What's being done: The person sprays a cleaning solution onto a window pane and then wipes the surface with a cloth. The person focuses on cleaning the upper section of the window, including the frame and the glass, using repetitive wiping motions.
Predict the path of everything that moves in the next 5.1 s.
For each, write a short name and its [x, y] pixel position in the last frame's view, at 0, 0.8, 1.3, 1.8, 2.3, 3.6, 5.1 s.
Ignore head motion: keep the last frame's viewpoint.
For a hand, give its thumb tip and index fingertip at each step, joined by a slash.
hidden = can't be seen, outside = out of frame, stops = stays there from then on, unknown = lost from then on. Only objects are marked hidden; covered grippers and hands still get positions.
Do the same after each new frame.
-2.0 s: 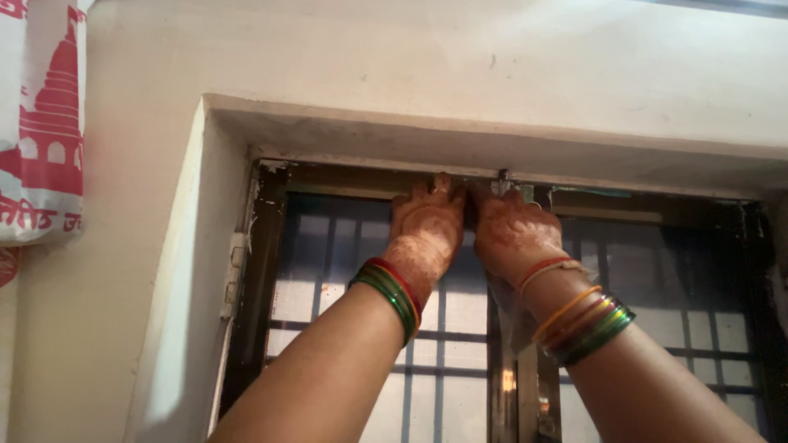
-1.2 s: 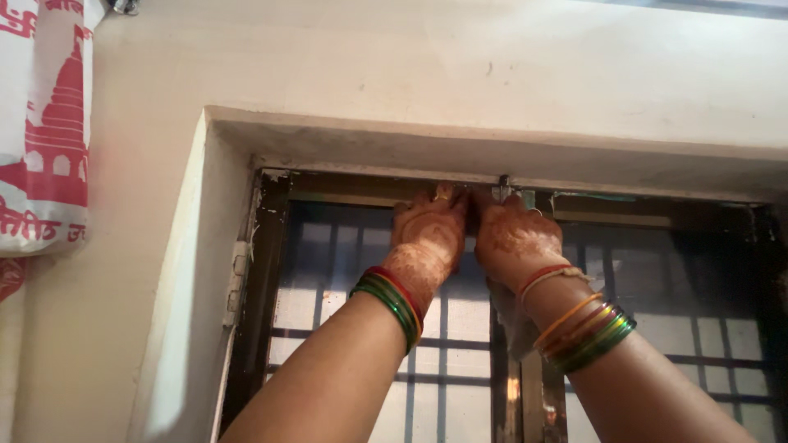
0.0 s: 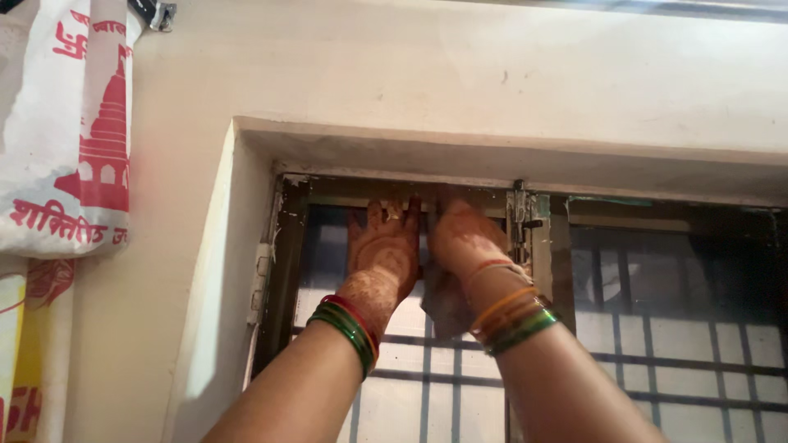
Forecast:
grey cleaning cloth: [443, 289] [474, 270] [442, 249] [462, 236] [403, 227] [520, 258] [467, 288]
left hand: [423, 260]/[414, 185] [420, 273]/[403, 194] [422, 289]/[402, 203] [403, 309]/[387, 203] [370, 309]/[323, 210] [384, 319]/[358, 224] [363, 334]/[344, 232]
right hand: [449, 220]/[456, 223] [468, 229]/[475, 217] [447, 226]/[431, 185] [460, 214]/[459, 185] [355, 227]/[339, 179] [457, 226]/[477, 179] [452, 247]/[464, 197]

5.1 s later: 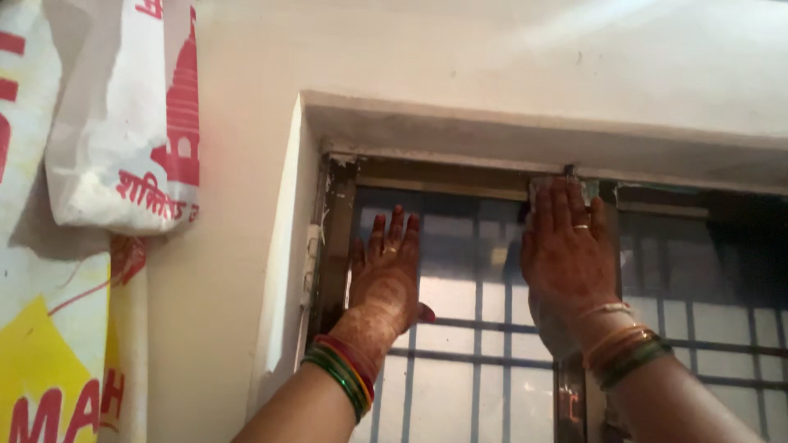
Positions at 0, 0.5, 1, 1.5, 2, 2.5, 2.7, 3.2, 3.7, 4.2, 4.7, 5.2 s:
grey cleaning cloth: [542, 277] [487, 251] [547, 312] [479, 234] [535, 235] [425, 232] [428, 240] [417, 228] [462, 240] [397, 294] [466, 316] [424, 341]
left hand: [435, 322]/[412, 217] [436, 317]/[414, 216] [453, 320]/[429, 214] [450, 322]/[431, 216] [398, 287]/[427, 223] [337, 260]/[328, 244] [332, 259]/[328, 231] [326, 259]/[318, 239] [324, 266]/[320, 224] [341, 267]/[338, 196] [330, 287]/[326, 244] [339, 284]/[332, 238]
right hand: [525, 235]/[541, 183] [451, 235]/[467, 187] [527, 236]/[506, 202] [462, 202]/[456, 163] [540, 221]/[525, 173] [338, 214]/[353, 163] [348, 232]/[325, 200] [330, 221]/[323, 175] [397, 227]/[375, 189] [318, 286]/[312, 245] [408, 280]/[386, 246] [362, 329]/[347, 279]

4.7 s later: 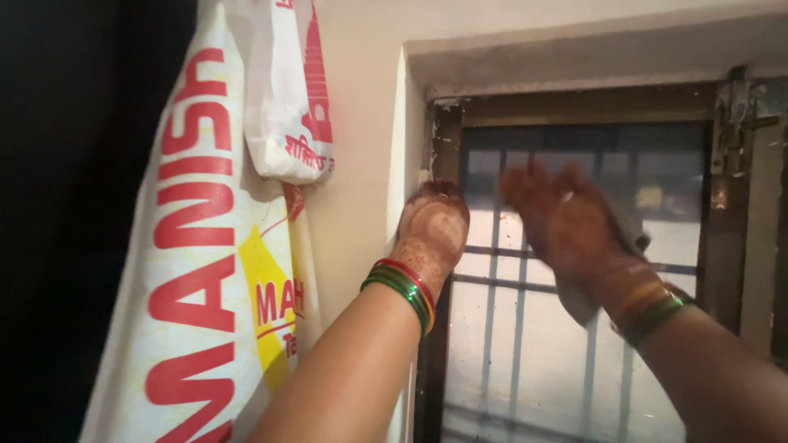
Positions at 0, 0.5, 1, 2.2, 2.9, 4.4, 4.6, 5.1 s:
grey cleaning cloth: [591, 252] [540, 274] [639, 233] [547, 218] [590, 270] [505, 245] [502, 278] [590, 245]
right hand: [524, 216]/[500, 183] [478, 261]/[461, 216] [613, 168]/[616, 133] [511, 179]/[515, 123] [534, 240]/[506, 200] [461, 212]/[463, 160] [448, 263]/[442, 210] [569, 207]/[583, 152]

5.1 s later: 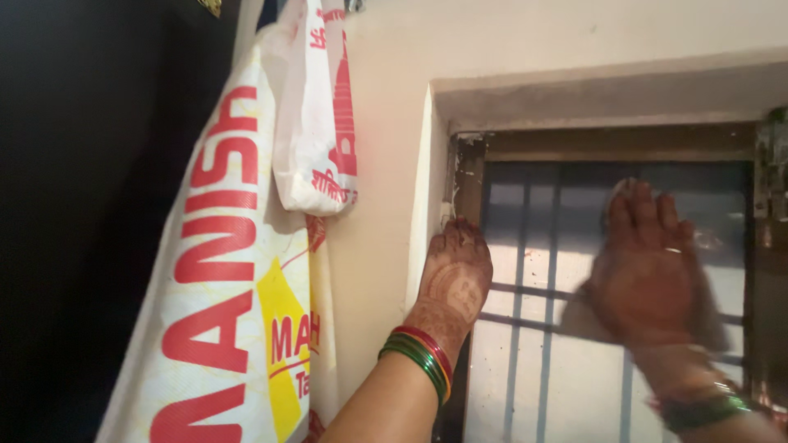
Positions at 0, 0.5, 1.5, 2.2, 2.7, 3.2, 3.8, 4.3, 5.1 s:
grey cleaning cloth: [634, 285] [538, 338] [539, 332] [612, 296] [539, 346] [601, 297] [581, 356] [590, 333] [551, 268]
right hand: [609, 245]/[624, 190] [487, 314]/[486, 263] [492, 302]/[497, 253] [599, 260]/[603, 206] [503, 326]/[489, 270] [607, 266]/[627, 209] [567, 332]/[525, 276] [585, 299]/[554, 243] [532, 218]/[493, 182]

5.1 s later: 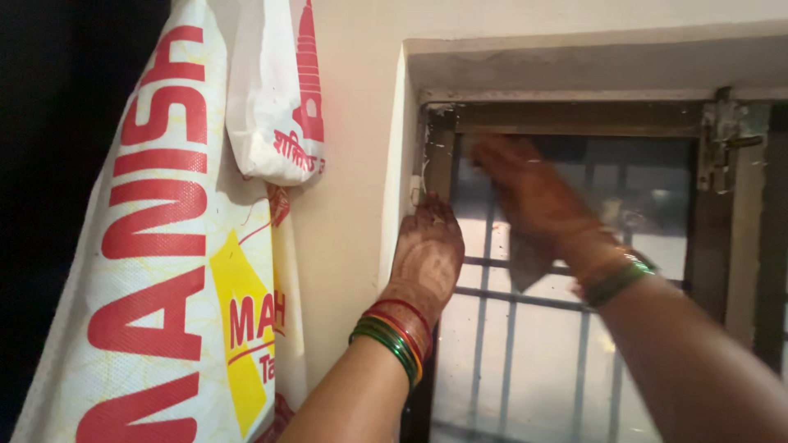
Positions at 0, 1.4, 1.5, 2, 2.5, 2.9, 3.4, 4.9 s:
grey cleaning cloth: [529, 240] [457, 198] [455, 180] [446, 182] [444, 186] [447, 188] [449, 196] [461, 193]
left hand: [441, 238]/[438, 200] [433, 246]/[428, 214] [431, 246]/[425, 211] [431, 250]/[427, 221] [433, 247]/[428, 208] stops
right hand: [514, 191]/[477, 153] [437, 144]/[435, 137] [439, 122]/[447, 121] [425, 122]/[426, 110] [427, 122]/[430, 122] [433, 119]/[438, 115] [427, 127]/[436, 125] [424, 134]/[434, 123]

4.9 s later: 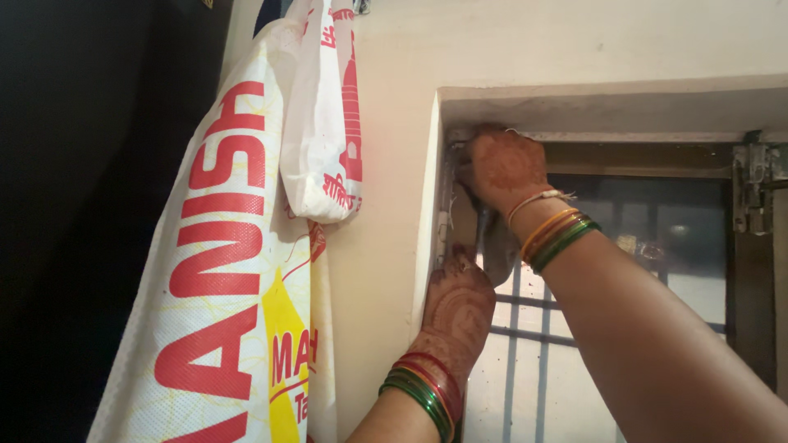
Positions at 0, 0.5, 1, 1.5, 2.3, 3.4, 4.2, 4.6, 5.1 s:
grey cleaning cloth: [495, 231] [502, 239] [506, 244] [524, 323] [529, 399] [472, 250] [472, 234] [474, 257] [470, 237]
left hand: [468, 281]/[459, 248] [468, 283]/[458, 248] [470, 286]/[461, 250] [478, 312]/[474, 280] [557, 286]/[550, 288] [488, 235]/[484, 203] [491, 218]/[486, 179] [494, 231]/[489, 201] [487, 219]/[474, 178]
right hand: [459, 176]/[467, 165] [468, 173]/[464, 165] [468, 178]/[466, 171] [488, 247]/[485, 236] [565, 247]/[554, 253] [547, 254]/[554, 225] stops

